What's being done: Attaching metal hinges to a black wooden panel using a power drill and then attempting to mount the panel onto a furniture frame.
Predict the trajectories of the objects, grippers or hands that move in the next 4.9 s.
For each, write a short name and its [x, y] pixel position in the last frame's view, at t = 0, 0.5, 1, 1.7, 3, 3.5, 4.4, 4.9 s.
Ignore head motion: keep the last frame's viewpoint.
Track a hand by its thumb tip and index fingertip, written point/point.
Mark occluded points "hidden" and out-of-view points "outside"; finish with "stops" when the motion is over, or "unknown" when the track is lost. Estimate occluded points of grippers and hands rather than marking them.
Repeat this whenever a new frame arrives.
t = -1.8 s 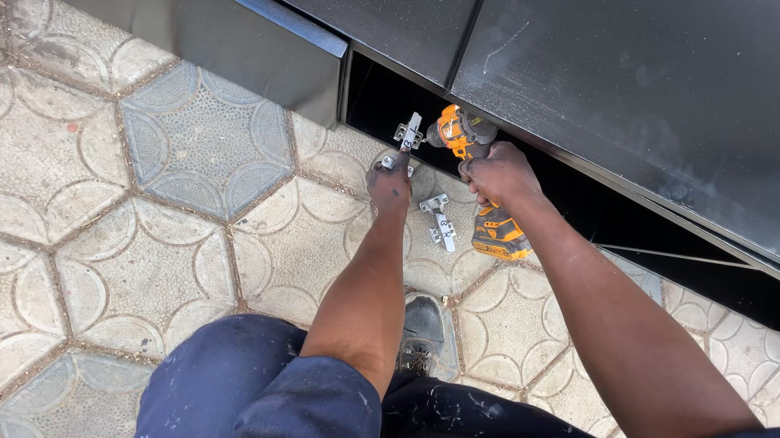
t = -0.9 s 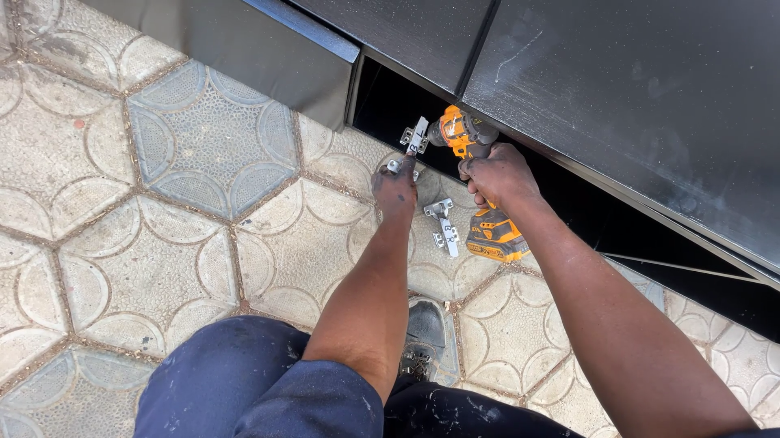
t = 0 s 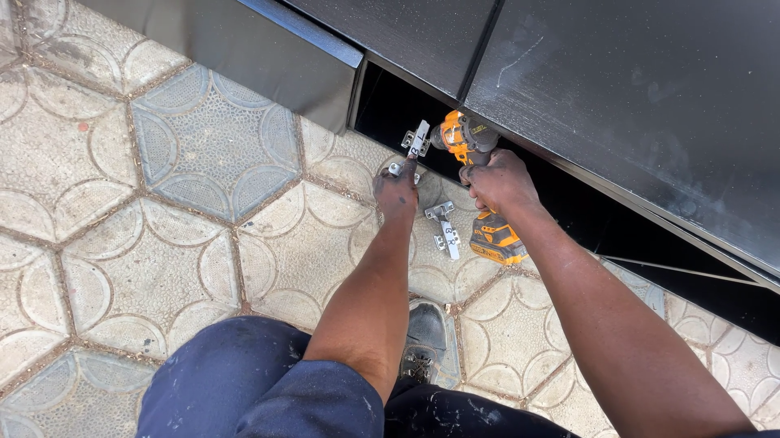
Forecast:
right hand: [475, 175]/[468, 180] [472, 181]/[467, 188] [469, 183]/[464, 196] [469, 182]/[465, 191] [471, 178]/[465, 190] [468, 179]/[465, 186] stops

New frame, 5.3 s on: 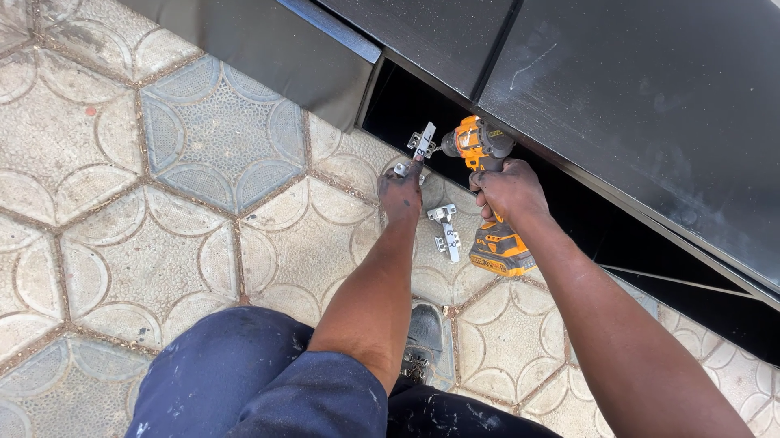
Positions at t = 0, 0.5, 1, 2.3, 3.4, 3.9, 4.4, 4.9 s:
orange cordless drill: [486, 174] [500, 185] [506, 192] [508, 186] [488, 172] [484, 170] [478, 162] [479, 161]
left hand: [421, 159]/[408, 180] [410, 153]/[413, 170] [417, 172]/[437, 170] [413, 164]/[427, 192] [419, 157]/[413, 176] stops
right hand: [484, 181]/[476, 187] [493, 193]/[490, 200] [495, 203]/[490, 213] [496, 195]/[490, 206] [480, 178]/[476, 189] [474, 175]/[470, 193] [472, 169]/[470, 178] [471, 168]/[469, 174]

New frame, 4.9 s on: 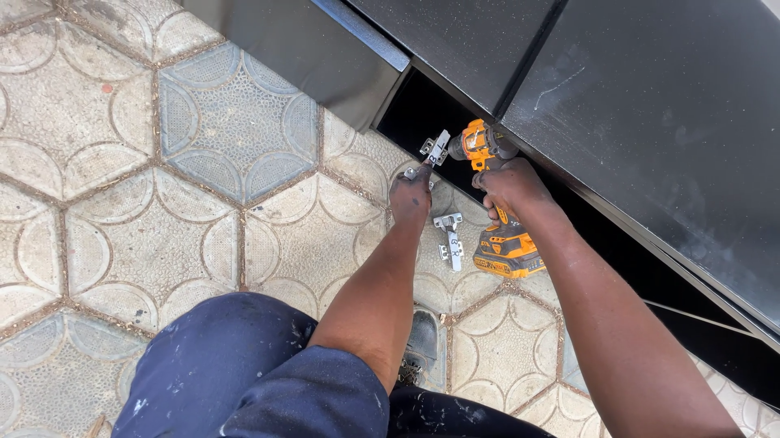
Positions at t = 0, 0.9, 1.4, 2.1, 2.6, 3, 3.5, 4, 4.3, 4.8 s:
orange cordless drill: [491, 175] [490, 176] [494, 176] [494, 193] [520, 215] [512, 220] [507, 219] [500, 221] [500, 214] [478, 193]
left hand: [434, 165]/[425, 187] [435, 167]/[426, 190] [427, 190]/[428, 177] [434, 169]/[428, 192] [423, 184]/[420, 175] [421, 165]/[429, 160] [421, 159]/[426, 158] [419, 159]/[430, 159] [407, 168]/[424, 169] [412, 187]/[403, 175]
right hand: [483, 182]/[479, 187] [471, 183]/[477, 184] [480, 181]/[481, 185] [479, 195]/[477, 202] [497, 224]/[497, 225] [483, 231]/[486, 226] [479, 231]/[480, 226] [478, 232]/[482, 239] [476, 223]/[481, 239] [461, 198]/[461, 219]

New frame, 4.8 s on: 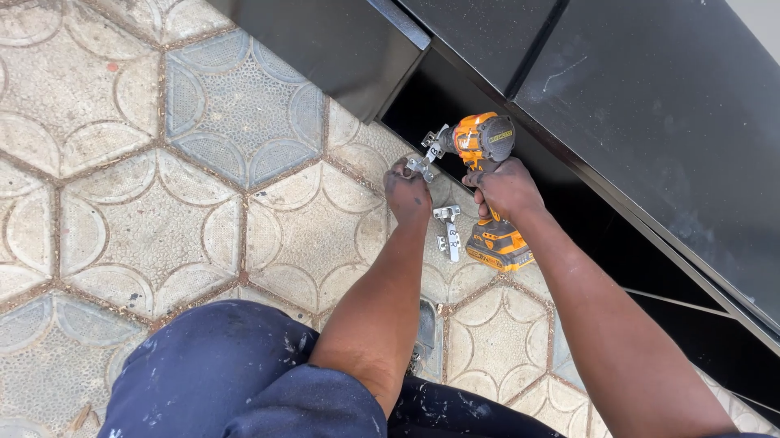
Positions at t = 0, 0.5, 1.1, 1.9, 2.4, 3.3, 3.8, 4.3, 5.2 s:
orange cordless drill: [487, 173] [484, 169] [483, 163] [480, 155] [482, 157] [640, 307] outside outside outside
silver metal cabinet hinge: [433, 151] [432, 153] [432, 152] [433, 154] [434, 154] [449, 150] stops
left hand: [418, 175]/[409, 163] [423, 181]/[418, 167] [419, 180]/[418, 165] [423, 182]/[417, 169] [413, 177]/[408, 168] [505, 236]/[504, 228] outside outside outside
right hand: [471, 179]/[471, 198] [468, 176]/[467, 194] [469, 168]/[468, 184] [465, 165]/[466, 173] [468, 165]/[469, 173] [609, 326]/[616, 330] outside outside outside

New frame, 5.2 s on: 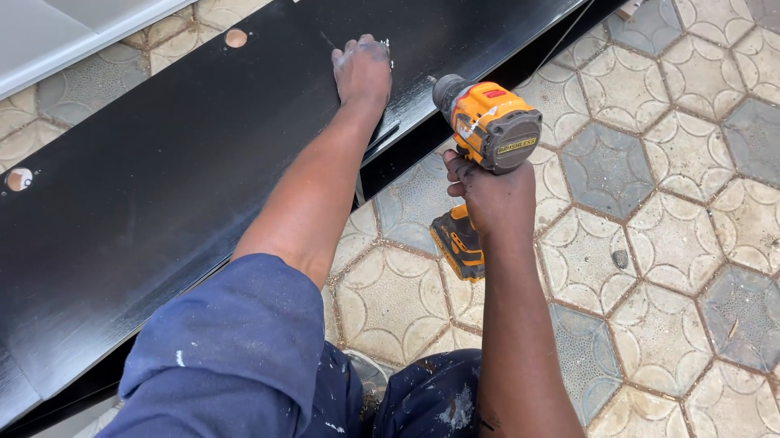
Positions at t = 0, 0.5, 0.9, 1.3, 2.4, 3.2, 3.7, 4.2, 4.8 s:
orange cordless drill: [483, 156] [427, 173] [347, 211] [295, 253] [231, 320] [207, 332] [207, 330] [206, 324] [206, 309]
small silver screw: [373, 46] [314, 103] [254, 155] [195, 212] [188, 332] [179, 342] [183, 334] hidden hidden
left hand: [371, 71]/[384, 69] [314, 98]/[315, 89] [239, 163]/[249, 154] [184, 220]/[194, 206] [215, 315]/[209, 309] [219, 320]/[204, 316] [221, 315]/[213, 312] [225, 312]/[216, 307] [241, 311]/[240, 301]
right hand: [451, 155]/[453, 158] [396, 192]/[391, 175] [321, 233]/[316, 221] [271, 279]/[260, 260] [233, 335]/[235, 330] [204, 347]/[215, 341] [204, 345]/[212, 337] [200, 341]/[209, 339] [207, 323]/[214, 323]

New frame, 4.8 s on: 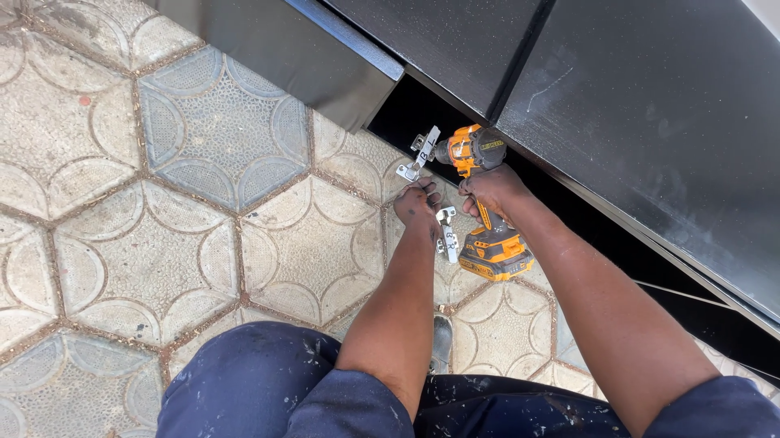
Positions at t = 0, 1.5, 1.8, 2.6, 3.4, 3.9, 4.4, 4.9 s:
orange cordless drill: [479, 183] outside [640, 396] [627, 389] stops
silver metal cabinet hinge: [447, 234] [542, 282] [572, 294] [589, 310] stops
few small silver screws: hidden hidden hidden outside outside [749, 387] outside [737, 373]
left hand: [421, 185]/[428, 178] [526, 296]/[535, 284] [553, 311]/[562, 299] outside [770, 380]/[767, 380] [737, 361]/[734, 362] outside [715, 344]/[715, 364]
right hand: [465, 191]/[461, 194] outside [636, 425]/[637, 382] outside outside outside outside outside

